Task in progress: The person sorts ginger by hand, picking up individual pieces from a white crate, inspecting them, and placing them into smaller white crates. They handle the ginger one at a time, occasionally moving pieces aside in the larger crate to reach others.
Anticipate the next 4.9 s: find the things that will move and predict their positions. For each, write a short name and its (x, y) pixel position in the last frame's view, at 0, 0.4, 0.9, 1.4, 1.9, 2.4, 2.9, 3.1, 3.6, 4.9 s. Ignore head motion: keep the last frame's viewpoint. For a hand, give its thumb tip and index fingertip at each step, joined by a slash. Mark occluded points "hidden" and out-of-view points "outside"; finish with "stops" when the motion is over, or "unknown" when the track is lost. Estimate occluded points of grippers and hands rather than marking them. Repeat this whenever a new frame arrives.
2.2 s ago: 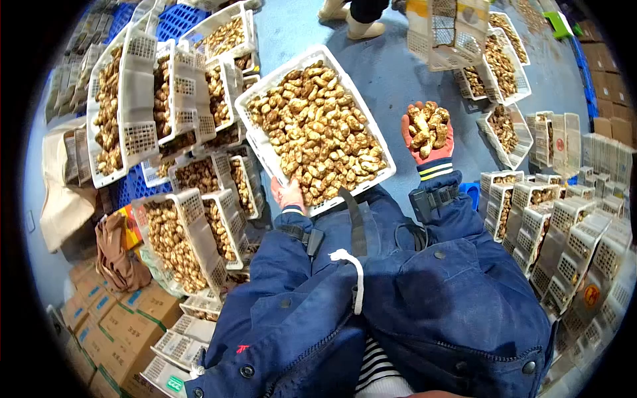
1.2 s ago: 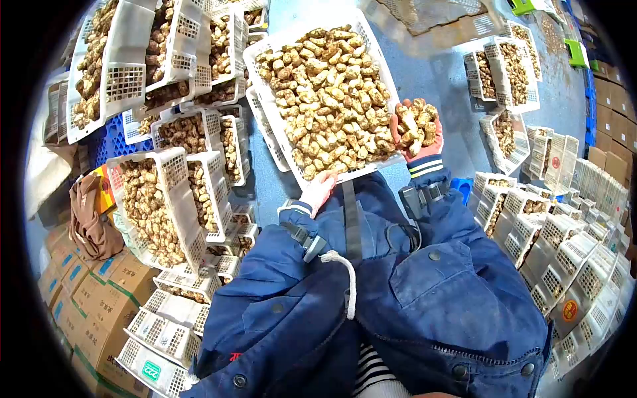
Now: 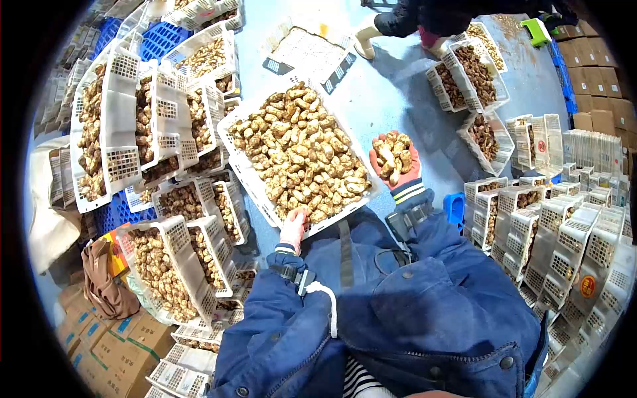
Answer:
large handful of ginger pieces: (393, 155) (386, 95) (336, 61) (304, 52) stops
left hand: (301, 210)/(304, 206) (288, 200)/(289, 198) (309, 188)/(308, 189) (327, 163)/(327, 161) (302, 181)/(305, 173) (291, 184)/(295, 177) (295, 184)/(300, 177) (290, 185)/(297, 178) (276, 193)/(283, 185) (272, 179)/(280, 174)
right hand: (410, 140)/(398, 132) (397, 75)/(386, 70) (343, 45)/(334, 48) (304, 78)/(296, 75) (298, 94)/(291, 90) (312, 90)/(301, 98) (300, 94)/(298, 87) (300, 104)/(298, 99) (306, 102)/(309, 102) (293, 117)/(297, 108)

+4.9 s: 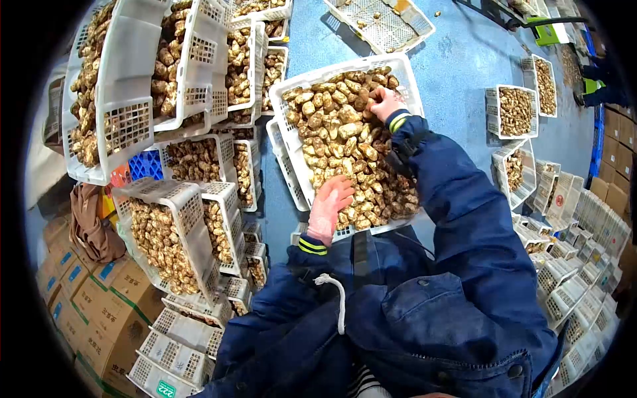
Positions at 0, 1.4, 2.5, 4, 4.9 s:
a few small ginger pieces: hidden (312, 186) (263, 198) (265, 195) (431, 111)
left hand: (337, 184)/(343, 176) (316, 180)/(325, 169) (303, 193)/(298, 177) (276, 188)/(287, 170) (319, 185)/(331, 173)
right hand: (366, 104)/(372, 93) (359, 163)/(352, 136) (333, 109)/(331, 97) (299, 186)/(295, 164) (423, 115)/(421, 95)

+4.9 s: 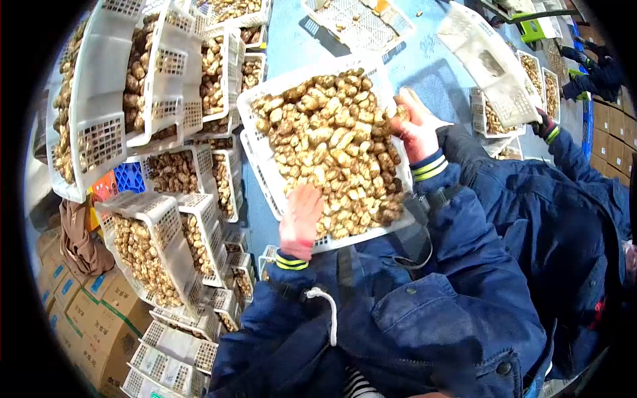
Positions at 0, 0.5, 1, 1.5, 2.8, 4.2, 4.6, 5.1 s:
a few small ginger pieces: (398, 112) (403, 3) (403, 3) (403, 3) hidden hidden hidden hidden
left hand: (290, 197)/(302, 182) (267, 210)/(265, 203) (284, 211)/(280, 208) (290, 220)/(289, 215) (305, 204)/(309, 191) (289, 206)/(297, 195) (282, 201)/(291, 189) (286, 201)/(292, 186)
right hand: (396, 118)/(394, 96) (400, 50)/(396, 49) (418, 122)/(411, 117) (394, 170)/(396, 155) (343, 101)/(345, 82) (295, 136)/(297, 135) (308, 138)/(299, 134) (286, 191)/(293, 182)

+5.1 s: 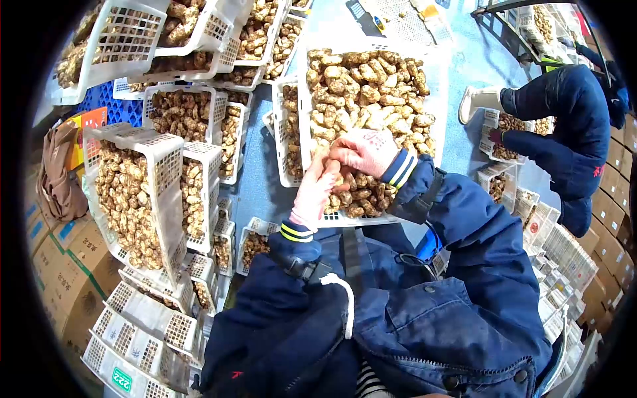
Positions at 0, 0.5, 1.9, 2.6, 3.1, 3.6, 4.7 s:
small handful of pale ginger pieces: (329, 164) (298, 174) (323, 135) (291, 139) (293, 123) (379, 107) (307, 159)
left hand: (335, 163)/(341, 149) (282, 160)/(292, 150) (322, 152)/(323, 138) (289, 139)/(292, 124) (291, 126)/(295, 109) (380, 108)/(379, 97) (300, 150)/(306, 142)
right hand: (338, 152)/(344, 146) (377, 92)/(376, 85) (338, 148)/(337, 128) (371, 79)/(369, 67) (322, 97)/(322, 95) (406, 124)/(408, 107) (364, 98)/(370, 74)

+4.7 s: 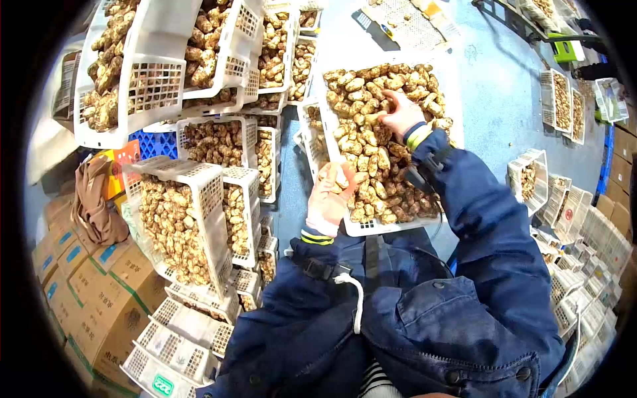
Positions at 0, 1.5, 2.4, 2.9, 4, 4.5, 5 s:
small handful of pale ginger pieces: (336, 177) (332, 189) (339, 197) (343, 197) (349, 193) stops
left hand: (329, 170)/(333, 161) (337, 180)/(333, 164) (327, 176)/(338, 176) (334, 177)/(343, 172) (340, 173)/(349, 168) (334, 172)/(345, 169) (334, 165)/(348, 165)
right hand: (382, 112)/(384, 89) (365, 106)/(361, 101) (358, 161)/(353, 146) (396, 111)/(409, 90) (404, 117)/(405, 103) (414, 116)/(402, 103) (425, 129)/(418, 122)

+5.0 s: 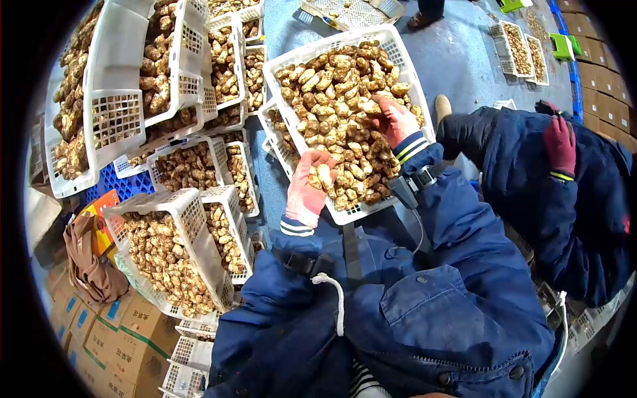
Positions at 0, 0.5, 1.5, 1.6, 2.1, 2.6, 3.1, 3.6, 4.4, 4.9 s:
small handful of pale ginger pieces: (320, 176) (307, 181) (306, 151) (306, 154) (302, 152) (308, 145) (322, 151) (336, 166) (426, 140) (454, 160)
left hand: (303, 155)/(317, 151) (288, 164)/(303, 158) (279, 141)/(300, 129) (277, 143)/(292, 132) (273, 145)/(286, 128) (275, 139)/(294, 124) (268, 153)/(293, 133) (290, 166)/(306, 139) (294, 167)/(304, 156) (286, 177)/(295, 169)
right hand: (383, 98)/(375, 94) (321, 105)/(320, 96) (323, 163)/(313, 134) (339, 147)/(331, 127) (340, 142)/(330, 114) (342, 138)/(328, 119) (334, 148)/(328, 112) (332, 178)/(320, 145) (444, 137)/(430, 115) (469, 157)/(459, 136)

